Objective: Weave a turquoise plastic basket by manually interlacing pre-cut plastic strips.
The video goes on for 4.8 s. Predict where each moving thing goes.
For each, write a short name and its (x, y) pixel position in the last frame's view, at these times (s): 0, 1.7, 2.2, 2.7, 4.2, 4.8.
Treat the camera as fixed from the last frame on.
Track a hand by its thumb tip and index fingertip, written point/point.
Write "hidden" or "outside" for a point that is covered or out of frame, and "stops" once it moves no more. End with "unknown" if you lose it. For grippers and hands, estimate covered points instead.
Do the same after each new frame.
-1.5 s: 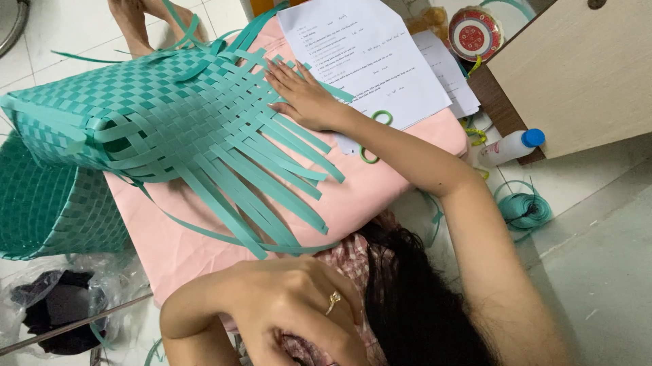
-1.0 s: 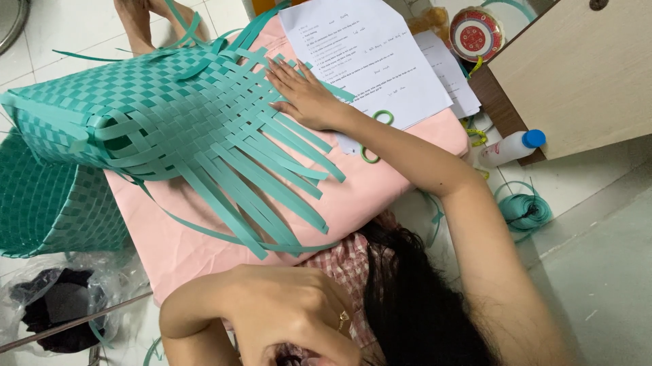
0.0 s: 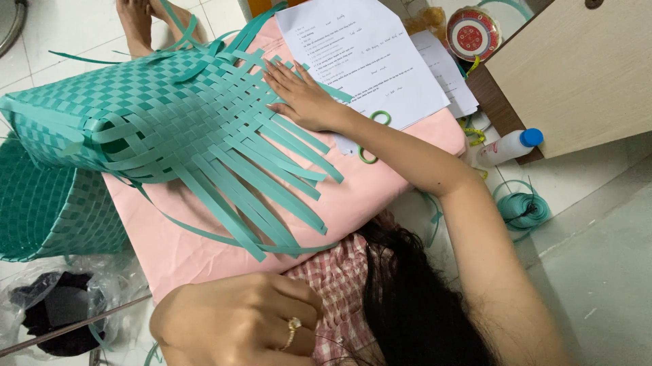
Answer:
partly woven turquoise plastic basket: (167, 120) (168, 119) (168, 119) (168, 119) (172, 72) (217, 62)
left hand: outside/(271, 359) (313, 363)/(307, 349) unknown
right hand: (268, 107)/(263, 72) (268, 106)/(263, 71) (268, 106)/(263, 71) (268, 106)/(263, 71) (283, 81)/(282, 49) (315, 70)/(317, 32)

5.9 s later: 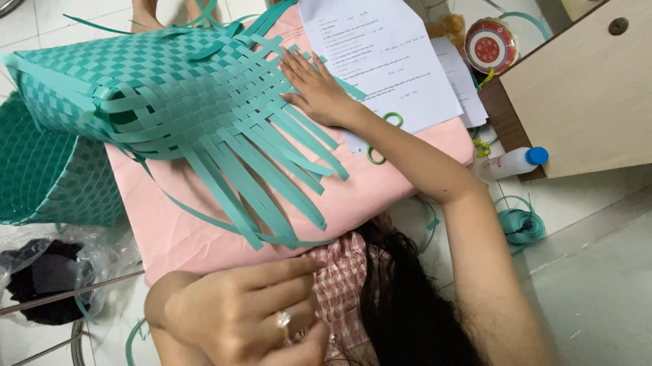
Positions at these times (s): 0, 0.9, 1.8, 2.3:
partly woven turquoise plastic basket: (175, 97) (170, 110) stops
left hand: (317, 339)/(310, 328) (296, 353)/(288, 318) (291, 351)/(289, 320) (294, 355)/(283, 323)

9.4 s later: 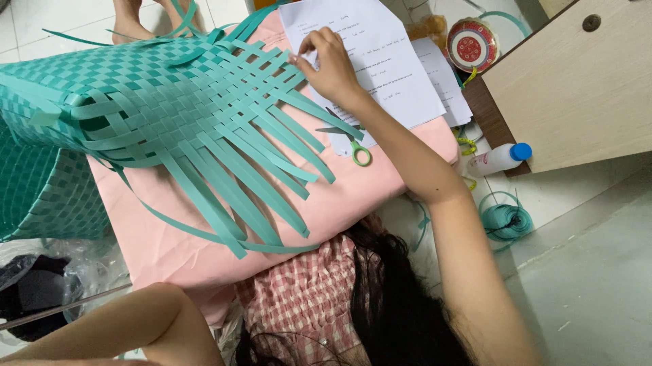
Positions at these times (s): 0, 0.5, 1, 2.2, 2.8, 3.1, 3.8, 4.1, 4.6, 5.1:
right hand: (292, 54)/(303, 54) (280, 86)/(302, 68) stops

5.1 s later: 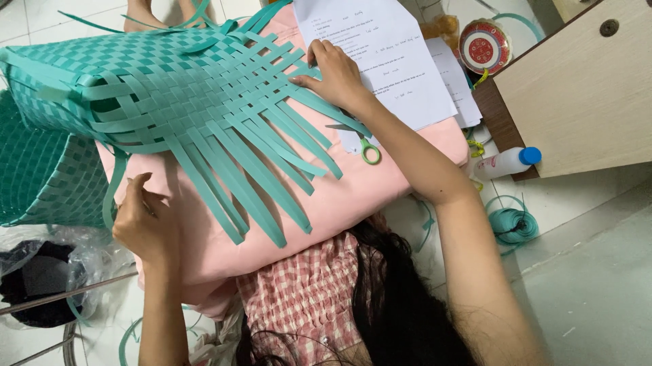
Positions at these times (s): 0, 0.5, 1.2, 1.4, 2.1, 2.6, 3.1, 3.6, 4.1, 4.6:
left hand: (136, 194)/(149, 174) (145, 183)/(132, 159) (163, 170)/(134, 151) (171, 171)/(149, 154) (164, 173)/(135, 153) (168, 172)/(156, 152) (175, 168)/(167, 161) (174, 167)/(154, 157) (189, 176)/(163, 163) (172, 164)/(155, 166)

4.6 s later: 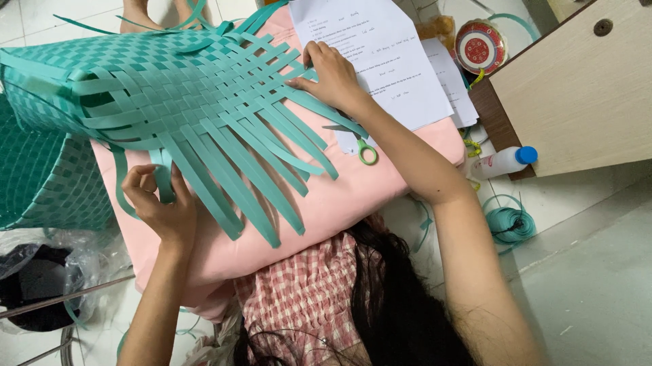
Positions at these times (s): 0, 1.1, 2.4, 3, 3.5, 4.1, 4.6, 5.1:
left hand: (170, 166)/(153, 168) (159, 169)/(147, 157) (184, 195)/(177, 183) (166, 221)/(176, 207) (162, 220)/(168, 206) (154, 216)/(159, 202) (174, 211)/(174, 195) (117, 139)/(111, 138)
right hand: (288, 81)/(308, 66) (287, 82)/(307, 66) (287, 82)/(308, 66) (287, 85)/(303, 67) (182, 203)/(168, 180) (212, 146)/(230, 145) (315, 85)/(335, 101) (312, 83)/(330, 98)

